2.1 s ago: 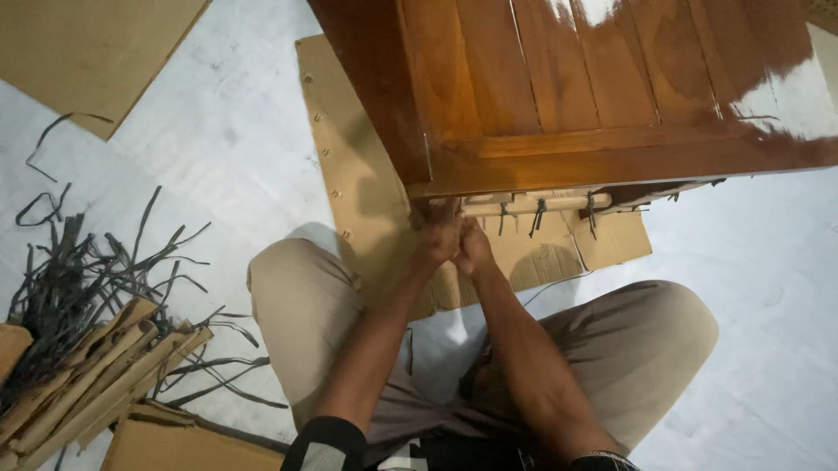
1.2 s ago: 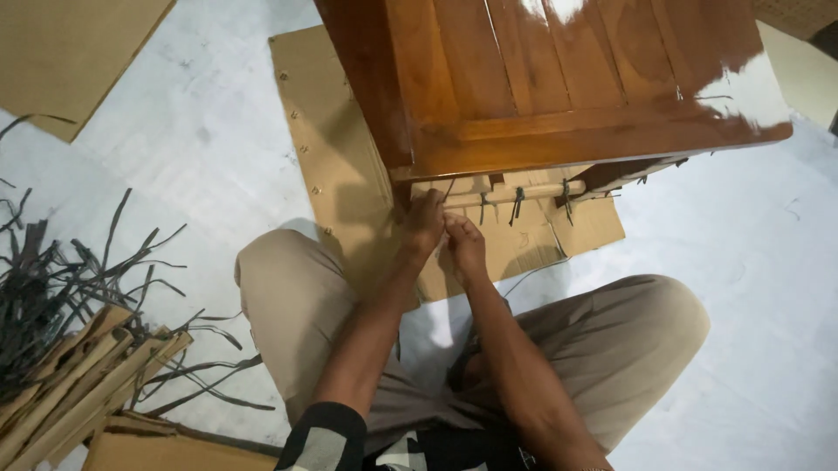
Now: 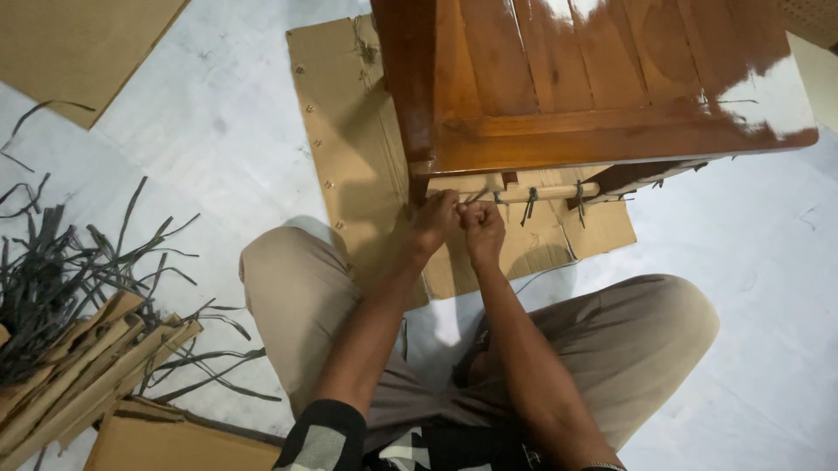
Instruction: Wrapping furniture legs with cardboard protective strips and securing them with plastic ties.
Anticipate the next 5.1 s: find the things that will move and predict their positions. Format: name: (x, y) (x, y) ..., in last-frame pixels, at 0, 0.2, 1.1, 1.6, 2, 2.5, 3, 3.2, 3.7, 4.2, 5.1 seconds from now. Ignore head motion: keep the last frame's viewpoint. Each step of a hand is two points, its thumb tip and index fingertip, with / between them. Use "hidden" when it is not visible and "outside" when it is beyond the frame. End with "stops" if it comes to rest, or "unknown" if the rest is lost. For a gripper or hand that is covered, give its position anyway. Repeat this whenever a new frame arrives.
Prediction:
left hand: (460, 211)/(455, 207) (458, 212)/(455, 202) (452, 208)/(458, 201) (458, 212)/(454, 205) (454, 208)/(440, 198) (460, 215)/(443, 191) (457, 209)/(450, 195) (459, 212)/(449, 191) (460, 202)/(453, 192) (462, 202)/(464, 200) (458, 204)/(459, 195)
right hand: (463, 204)/(468, 212) (462, 204)/(463, 209) (459, 210)/(457, 216) (466, 206)/(464, 210) (463, 205)/(463, 213) (457, 220)/(456, 227) (457, 220)/(455, 225) (457, 219)/(455, 213) (466, 214)/(467, 206) (463, 212)/(464, 210) (454, 213)/(456, 215)

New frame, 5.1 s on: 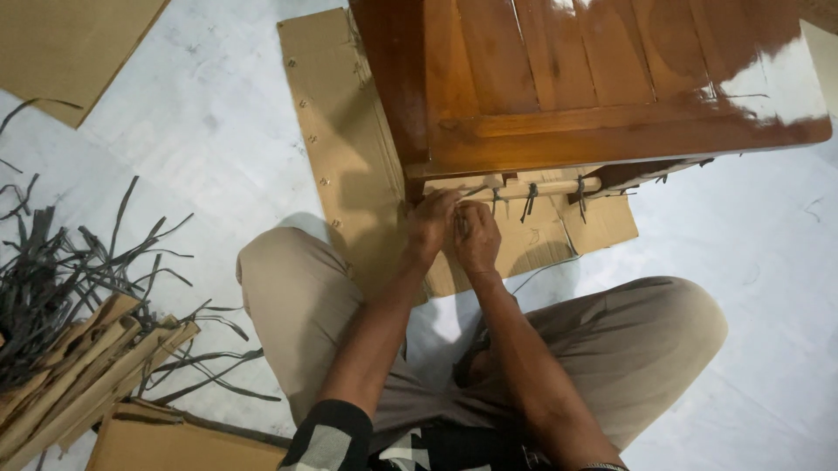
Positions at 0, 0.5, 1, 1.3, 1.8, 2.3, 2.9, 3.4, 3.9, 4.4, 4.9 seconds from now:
left hand: (458, 203)/(460, 194) (452, 203)/(454, 191) (452, 199)/(448, 175) (452, 198)/(449, 176) (455, 199)/(450, 181) (445, 204)/(452, 186) (454, 196)/(455, 193) (458, 201)/(455, 193) (454, 203)/(452, 196) (453, 190)/(445, 183) (450, 186)/(446, 181)
right hand: (455, 212)/(457, 215) (460, 211)/(460, 209) (461, 196)/(461, 200) (457, 204)/(454, 199) (463, 202)/(459, 199) (459, 200)/(455, 203) (459, 197)/(463, 203) (461, 196)/(461, 198) (457, 197)/(456, 196) (460, 206)/(461, 210) (463, 215)/(459, 223)

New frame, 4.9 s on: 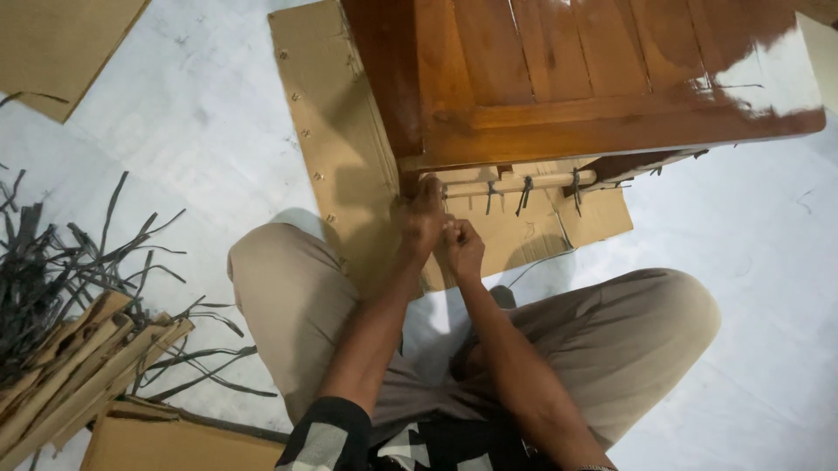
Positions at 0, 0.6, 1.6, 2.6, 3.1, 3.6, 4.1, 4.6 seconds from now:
folded cardboard strip: (86, 382) (86, 382) (86, 382) (86, 382) (101, 416) (153, 406) (288, 373) (478, 252)
black plastic tie: (444, 199) (554, 214) stops
left hand: (439, 195)/(434, 190) (419, 212)/(432, 196) (374, 291)/(371, 275) (247, 317)/(228, 311) (210, 339)/(198, 335) (259, 296)/(253, 293) (294, 258)/(297, 236) (471, 199)/(472, 184)
right hand: (452, 225)/(448, 232) (422, 257)/(423, 255) (392, 295)/(389, 292) (382, 332)/(376, 313) (382, 328)/(375, 314) (371, 322)/(367, 307) (366, 277)/(373, 235) (478, 239)/(480, 227)

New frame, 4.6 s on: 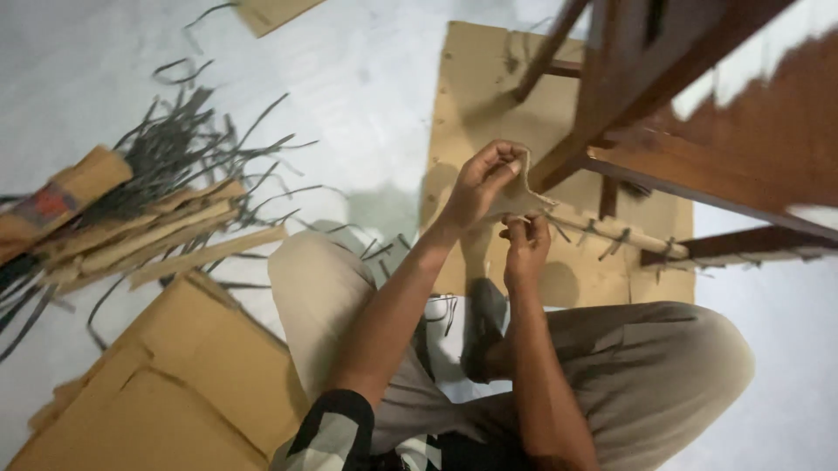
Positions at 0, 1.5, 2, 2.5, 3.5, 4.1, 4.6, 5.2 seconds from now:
glossy brown wooden chair: (707, 118) (755, 119) (772, 123) (777, 114) (727, 108) (705, 135) stops
folded cardboard strip: (516, 187) (553, 163) (584, 155) (603, 152) (600, 188) (595, 197) (581, 215) (580, 212)
left hand: (521, 165)/(526, 155) (564, 174)/(547, 144) (592, 172)/(578, 139) (612, 173)/(598, 132) (608, 209)/(599, 173) (600, 228)/(595, 183) (587, 246)/(580, 185) (573, 240)/(566, 198)
right hand: (511, 219)/(516, 210) (683, 183)/(774, 205) (717, 156)/(808, 181) (748, 151)/(836, 167) (753, 162)/outside (607, 223)/(619, 205) (573, 246)/(586, 229) (546, 249)/(573, 229)

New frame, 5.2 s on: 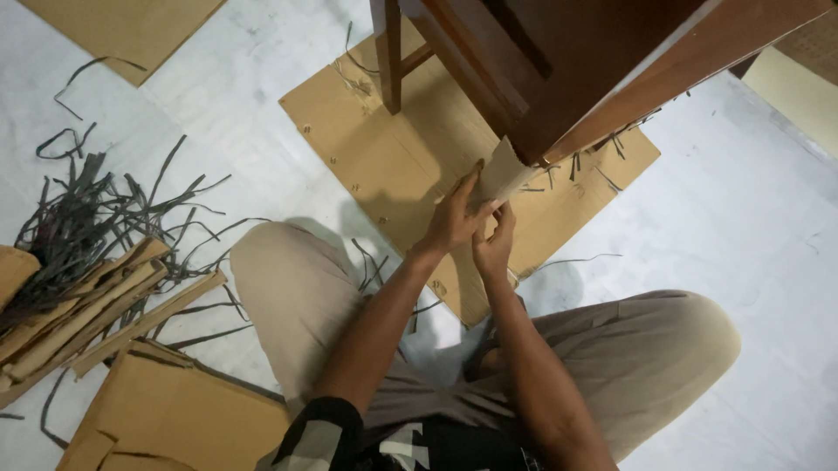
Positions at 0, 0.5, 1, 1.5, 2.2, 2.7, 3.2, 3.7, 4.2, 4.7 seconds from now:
folded cardboard strip: (499, 177) (486, 190) (489, 213) (500, 192) (500, 187) (493, 185) (493, 185) (493, 185) (505, 183) (497, 176)
black plastic tie: hidden (365, 256) (365, 256) (365, 256) (374, 250) (380, 216) (427, 207) (460, 217) (573, 219) (547, 209)
left hand: (496, 206)/(481, 166) (450, 193)/(440, 173) (469, 230)/(466, 200) (465, 224)/(458, 202) (384, 247)/(361, 236) (379, 210)/(379, 214) (435, 214)/(435, 212) (454, 190)/(452, 189) (519, 210)/(494, 157) (525, 202)/(497, 156)
right hand: (479, 220)/(501, 194) (466, 239)/(497, 219) (478, 227)/(472, 237) (467, 227)/(480, 209) (463, 252)/(494, 233) (449, 254)/(451, 253) (442, 224)/(436, 220) (467, 231)/(465, 232) (588, 242)/(573, 248) (553, 229)/(542, 230)

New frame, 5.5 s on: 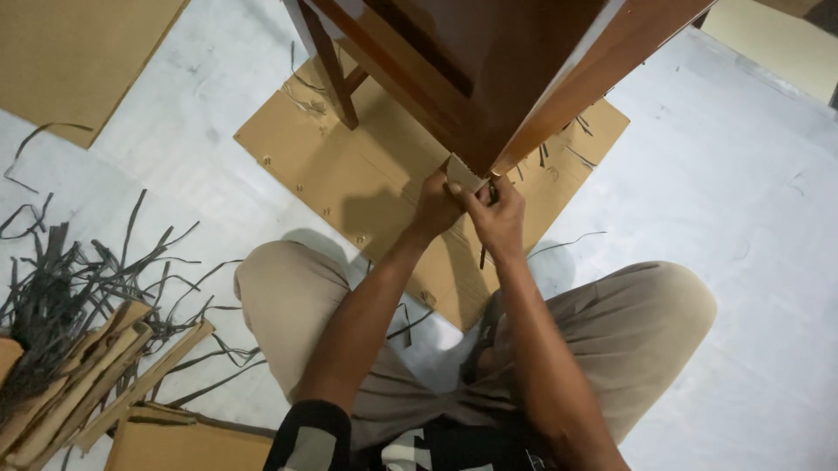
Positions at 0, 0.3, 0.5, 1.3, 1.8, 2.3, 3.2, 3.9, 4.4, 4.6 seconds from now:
black plastic tie: (491, 199) (493, 193) (494, 192) (460, 190) (474, 192) (486, 185) (468, 195) (462, 191) stops
left hand: (474, 193)/(472, 170) (475, 196)/(465, 146) (456, 189)/(460, 150) (459, 180)/(455, 178) (473, 185)/(466, 185) (474, 186)/(468, 186) (470, 198)/(466, 200) (462, 212)/(458, 204) (454, 204)/(454, 203) (458, 198)/(456, 200)
right hand: (458, 190)/(476, 196) (457, 188)/(483, 202) (460, 187)/(484, 203) (466, 178)/(477, 187) (487, 195)/(488, 185) (499, 194)/(498, 197) (471, 215)/(468, 215) (465, 194)/(463, 200) (472, 208)/(469, 203) (466, 207)/(469, 201)

